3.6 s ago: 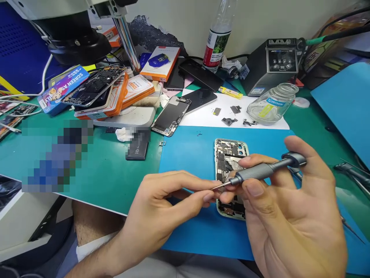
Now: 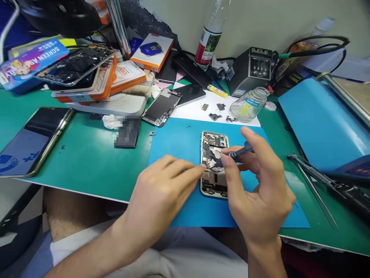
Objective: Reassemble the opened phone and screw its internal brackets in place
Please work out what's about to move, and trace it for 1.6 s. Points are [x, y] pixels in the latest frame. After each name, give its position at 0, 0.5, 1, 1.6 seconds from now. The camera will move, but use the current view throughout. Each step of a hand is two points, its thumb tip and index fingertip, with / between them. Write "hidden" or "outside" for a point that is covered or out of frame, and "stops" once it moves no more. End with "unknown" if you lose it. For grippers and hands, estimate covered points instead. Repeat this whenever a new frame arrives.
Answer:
left hand: [197, 174]/[205, 170] [193, 168]/[202, 159] [193, 171]/[204, 162] [194, 173]/[204, 162]
right hand: [225, 163]/[255, 131] [224, 148]/[251, 120] [223, 149]/[254, 124] [218, 151]/[249, 124]

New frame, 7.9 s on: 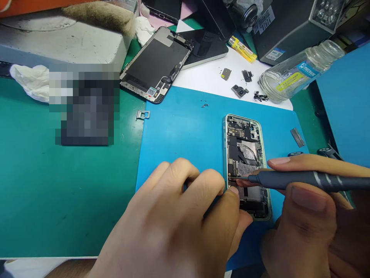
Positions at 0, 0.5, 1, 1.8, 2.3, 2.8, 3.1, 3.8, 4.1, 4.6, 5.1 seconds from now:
grey precision screwdriver with long thin tip: hidden hidden [251, 166] [293, 146] [273, 153] [303, 133] [342, 164] stops
grey precision screwdriver with short tip: hidden hidden hidden hidden hidden hidden [303, 83] [352, 177] [367, 183] [351, 179] [353, 179]
left hand: [231, 208]/[233, 196] [242, 202]/[233, 193] [183, 180]/[180, 164] [243, 191]/[235, 188] [255, 215]/[238, 204] [267, 246]/[252, 220] [207, 204]/[203, 232] unknown

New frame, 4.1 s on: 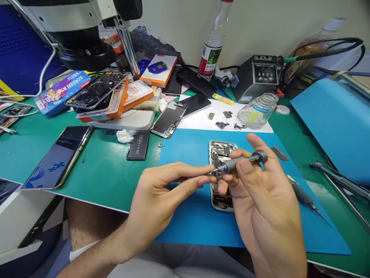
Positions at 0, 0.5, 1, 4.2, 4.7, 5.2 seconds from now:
grey precision screwdriver with short tip: [238, 164] [235, 163] [235, 163] hidden [264, 198] [243, 187]
left hand: [208, 179]/[218, 167] [201, 178]/[218, 162] [199, 179]/[216, 165] [207, 207]/[213, 196] [209, 205]/[213, 194] [211, 201]/[215, 195]

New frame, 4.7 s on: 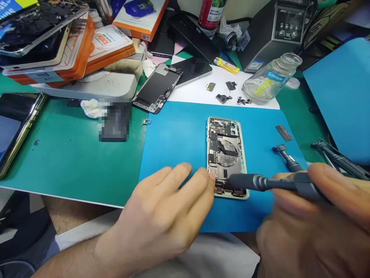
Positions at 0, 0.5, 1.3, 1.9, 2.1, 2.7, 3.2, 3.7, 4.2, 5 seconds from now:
grey precision screwdriver with long thin tip: [334, 158] [334, 158] [257, 145] [256, 145] [256, 145] [257, 145] [256, 146] [253, 147] [253, 147] [252, 151]
grey precision screwdriver with short tip: [272, 183] [243, 163] [335, 155] stops
left hand: [206, 191]/[211, 179] [209, 188]/[214, 180] [186, 174]/[199, 160] [181, 179]/[201, 162] [182, 180]/[203, 168] [182, 183]/[203, 170] [180, 185]/[203, 170] [186, 192]/[207, 170] [183, 189]/[206, 172] [187, 195]/[210, 176]
right hand: [247, 201]/[278, 188] [231, 184]/[287, 166] [252, 150]/[323, 100] [247, 143]/[299, 97] [240, 144]/[293, 98] [236, 147]/[290, 99] [232, 146]/[284, 99] [236, 143]/[274, 102] [235, 142]/[267, 100] [245, 136]/[260, 107]

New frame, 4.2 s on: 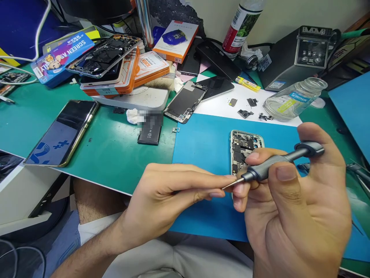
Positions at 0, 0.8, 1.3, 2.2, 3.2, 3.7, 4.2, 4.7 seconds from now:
grey precision screwdriver with long thin tip: [275, 164] [273, 168] [319, 212] hidden [281, 200] outside [365, 191] outside
left hand: [220, 194]/[248, 179] [224, 199]/[249, 184] [239, 208]/[238, 203] [227, 199]/[234, 200] [219, 225]/[234, 233] [241, 184]/[230, 188] [283, 125]/[285, 107] [270, 120]/[270, 103]
right hand: [272, 158]/[298, 126] [279, 154]/[289, 129] [265, 207]/[289, 177] unknown

